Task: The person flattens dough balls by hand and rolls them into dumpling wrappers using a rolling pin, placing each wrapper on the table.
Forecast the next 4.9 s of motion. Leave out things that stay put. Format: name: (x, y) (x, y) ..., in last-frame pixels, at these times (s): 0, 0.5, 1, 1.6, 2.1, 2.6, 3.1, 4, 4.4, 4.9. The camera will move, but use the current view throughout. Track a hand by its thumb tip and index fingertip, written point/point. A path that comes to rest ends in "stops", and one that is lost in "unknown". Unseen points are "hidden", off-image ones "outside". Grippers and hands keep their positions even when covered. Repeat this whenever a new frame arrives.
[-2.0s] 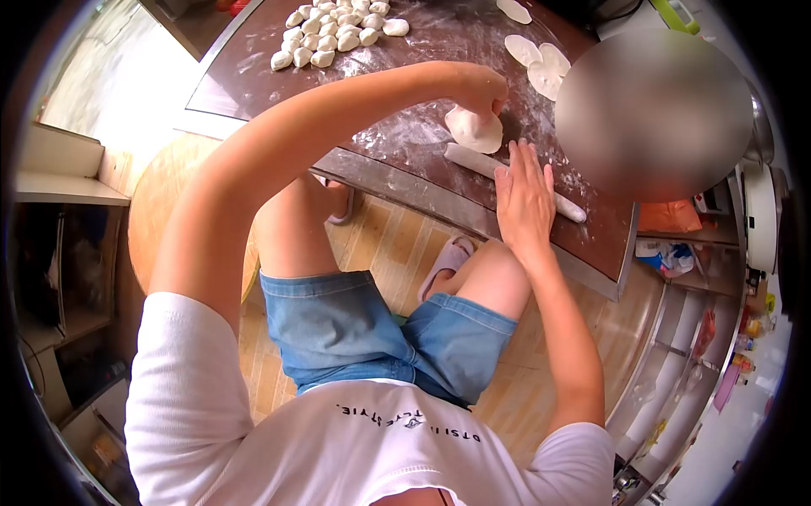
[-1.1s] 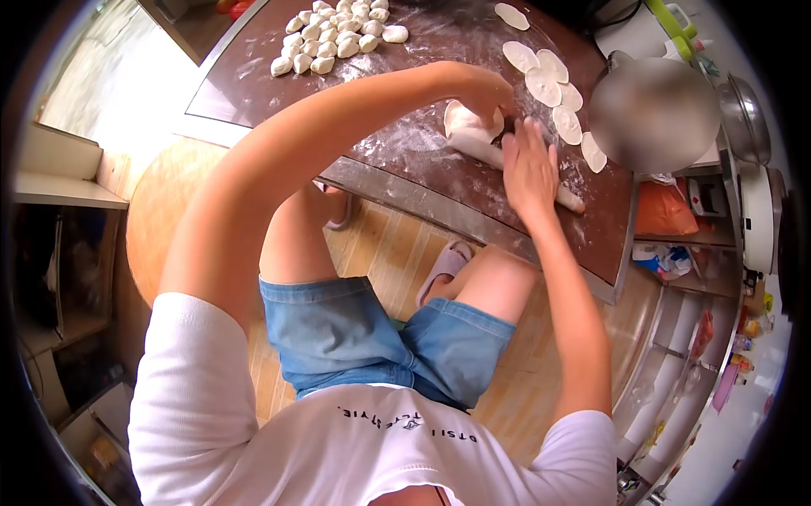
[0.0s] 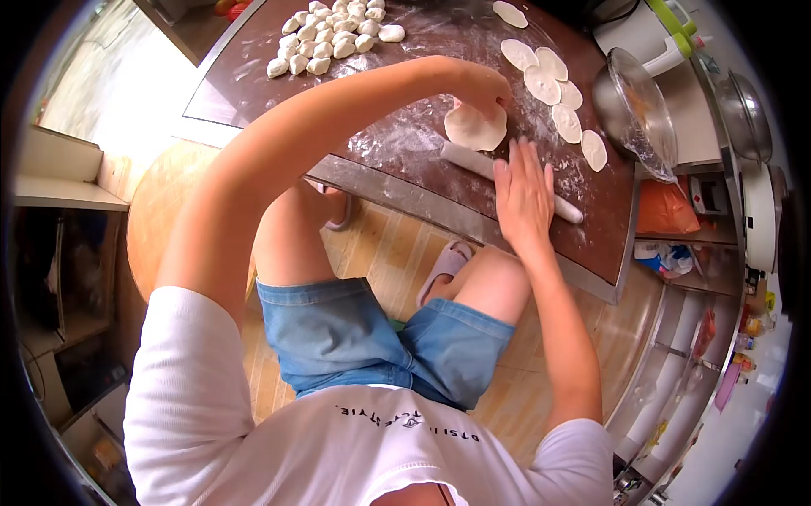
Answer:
wooden rolling pin: (513, 181) (512, 186) (515, 178) (521, 197) (529, 193) (527, 191) (525, 190) (516, 153) (513, 151) (514, 178)
round dough wrapper: (475, 125) (466, 128) (461, 123) (505, 127) (563, 97) stops
piece of white dough: (392, 33) (392, 33) (392, 33) (392, 33) (392, 33) (407, 34) (449, 118) (461, 131) (458, 128) (470, 138)
left hand: (489, 121)/(492, 113) (481, 121)/(482, 114) (479, 119)/(485, 112) (527, 116)/(523, 113) (420, 2)/(423, 0) (410, 29)/(409, 29) (454, 114)/(455, 109) (469, 128)/(469, 119) (475, 127)/(472, 121) (478, 131)/(471, 125)
right hand: (498, 164)/(518, 144) (497, 175)/(515, 153) (498, 158)/(517, 137) (510, 214)/(519, 185) (517, 209)/(524, 180) unknown

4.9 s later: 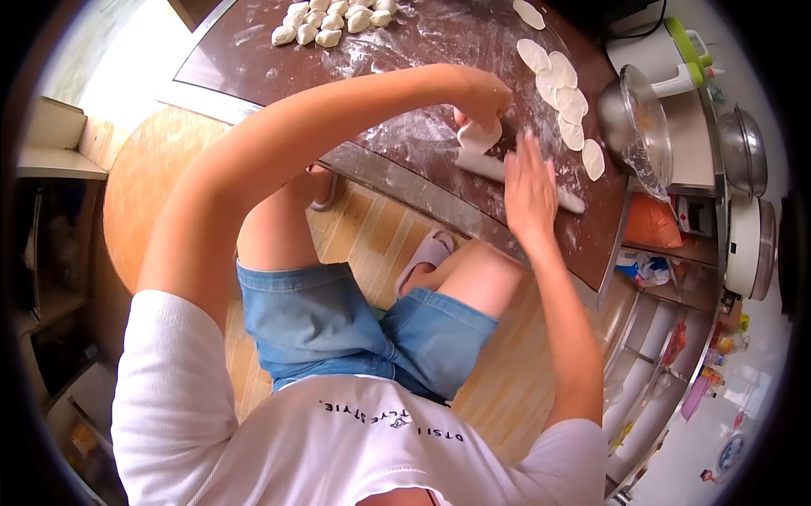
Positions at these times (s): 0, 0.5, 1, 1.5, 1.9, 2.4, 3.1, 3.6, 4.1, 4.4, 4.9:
wooden rolling pin: (521, 181) (520, 187) (523, 175) (525, 157) (521, 180) (525, 178) (525, 178) (522, 181) stops
piece of white dough: (479, 134) (478, 137) (472, 129) (460, 119) (477, 74) (377, 39) (439, 29) (469, 119) (494, 22) (456, 121) (468, 130)
left hand: (488, 128)/(480, 120) (484, 127)/(480, 125) (487, 131)/(486, 123) (479, 121)/(479, 115) (466, 58)/(466, 60) (380, 17)/(379, 17) (430, 14)/(430, 9) (474, 101)/(475, 97) (486, 24)/(484, 16) (438, 131)/(446, 122) (479, 122)/(481, 112)
right hand: (507, 157)/(524, 136) (506, 172)/(523, 149) (508, 145)/(525, 126) (509, 110)/(528, 98) (501, 173)/(517, 139) outside (528, 150)/(524, 128) (500, 165)/(514, 135) (502, 164)/(521, 137) (500, 164)/(517, 139) (502, 164)/(515, 141)

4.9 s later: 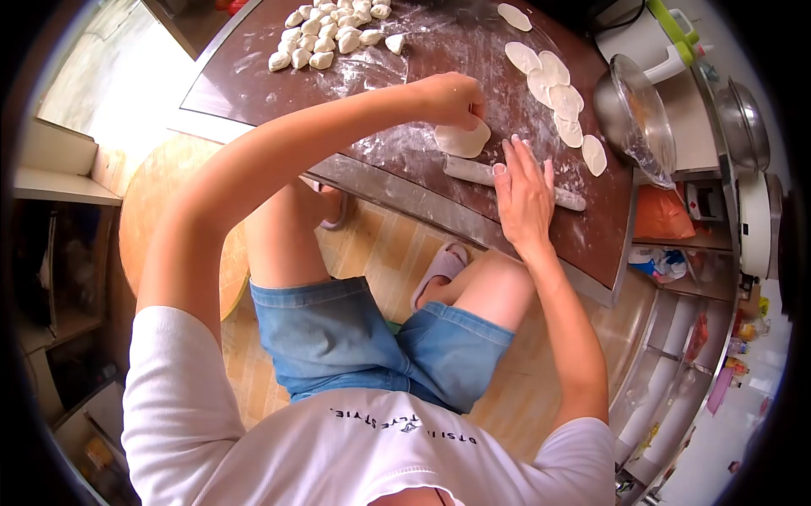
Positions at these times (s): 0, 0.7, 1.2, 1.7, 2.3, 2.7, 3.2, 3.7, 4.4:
wooden rolling pin: (514, 183) (520, 144) (517, 160) (512, 177) (511, 176) (511, 180) (511, 176) (512, 182) (512, 182)
piece of white dough: (463, 137) (471, 115) (462, 121) (469, 131) (464, 128) (468, 129) (466, 132) (468, 123) (468, 130)
right hand: (498, 166)/(510, 142) (513, 93)/(524, 83) (503, 129)/(520, 112) (499, 167)/(516, 145) (498, 164)/(516, 141) (499, 173)/(516, 150) (498, 165)/(514, 142) (499, 180)/(517, 152) (498, 174)/(516, 147)

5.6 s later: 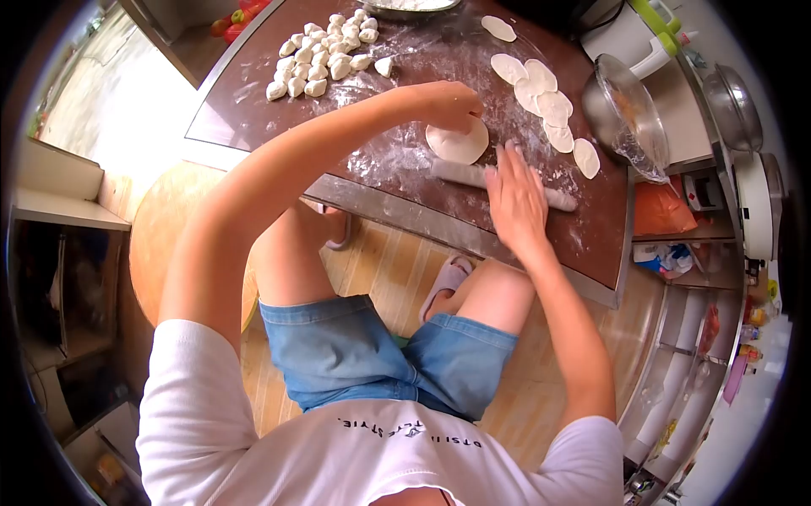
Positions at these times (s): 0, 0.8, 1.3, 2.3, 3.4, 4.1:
wooden rolling pin: (504, 185) (541, 213) (544, 190) (517, 165) (537, 186) (544, 196)
piece of white dough: (457, 139) (562, 165) stops
piece of white dough: (384, 66) (384, 66) (386, 66) (302, 58) hidden (427, 119)
left hand: (466, 127)/(470, 120) (566, 152)/(564, 148) (377, 67)/(387, 53) (317, 61)/(314, 47) (484, 102)/(476, 62) (438, 47)/(448, 52)
right hand: (488, 173)/(507, 148) (522, 228)/(531, 205) (534, 199)/(540, 177) outside (516, 190)/(514, 164) (485, 149)/(482, 131)

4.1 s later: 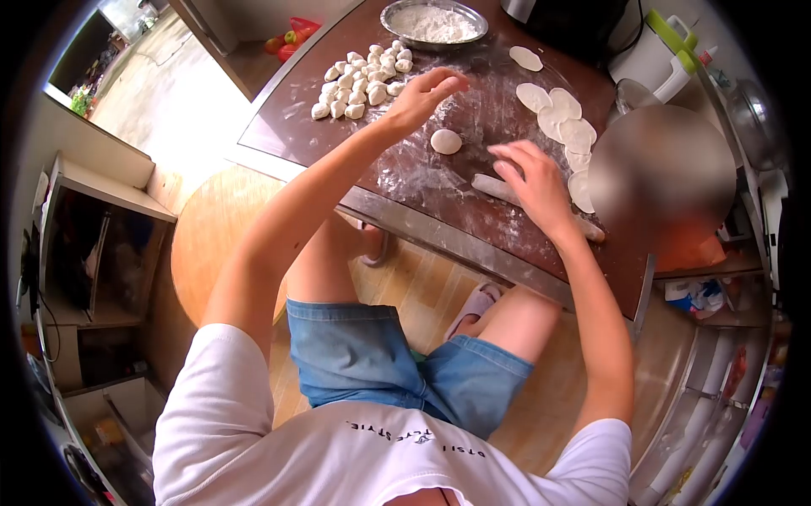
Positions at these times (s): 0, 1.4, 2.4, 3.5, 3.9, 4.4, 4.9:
wooden rolling pin: (540, 207) (517, 220) (536, 199) (513, 214) (512, 214) (523, 197) (522, 191)
piece of white dough: (446, 142) (469, 163) (477, 172) (479, 177) (476, 176) (471, 171) (468, 164)
left hand: (455, 77)/(467, 82) (469, 159)/(471, 155) (493, 167)/(490, 161) (488, 170)/(484, 167) (491, 169)/(485, 165) (491, 166)/(494, 158) (486, 164)/(486, 159)
right hand: (498, 170)/(496, 153) (520, 232)/(514, 204) (524, 155)/(541, 143) (499, 205)/(517, 182) (499, 202)/(516, 179) (507, 161)/(523, 147) (509, 151)/(525, 135)

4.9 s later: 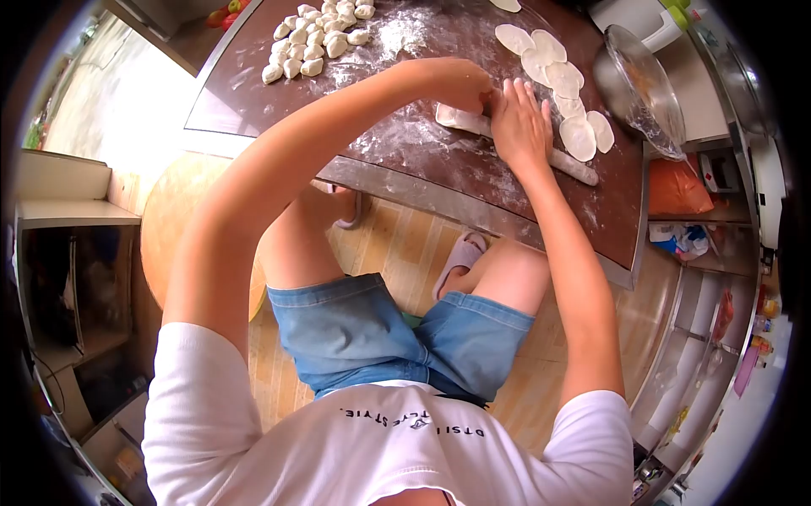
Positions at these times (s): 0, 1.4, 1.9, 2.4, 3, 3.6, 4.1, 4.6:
wooden rolling pin: (521, 143) (528, 151) (525, 150) (526, 151) (517, 187) (522, 150) (523, 147) (518, 167)
piece of white dough: (454, 114) (461, 120) (457, 120) (464, 119) (470, 126) (464, 117) (464, 112) (465, 121)
left hand: (471, 113)/(470, 107) (486, 120)/(487, 112) (477, 115)/(484, 110) (475, 118)/(477, 111) (478, 117)/(480, 111) (480, 116)/(482, 106) stops
right hand: (496, 97)/(512, 79) (508, 101)/(523, 88) (500, 112)/(516, 95) (508, 107)/(522, 90) (490, 172)/(508, 143) (507, 107)/(522, 92) (507, 109)/(523, 95) (495, 139)/(511, 119)

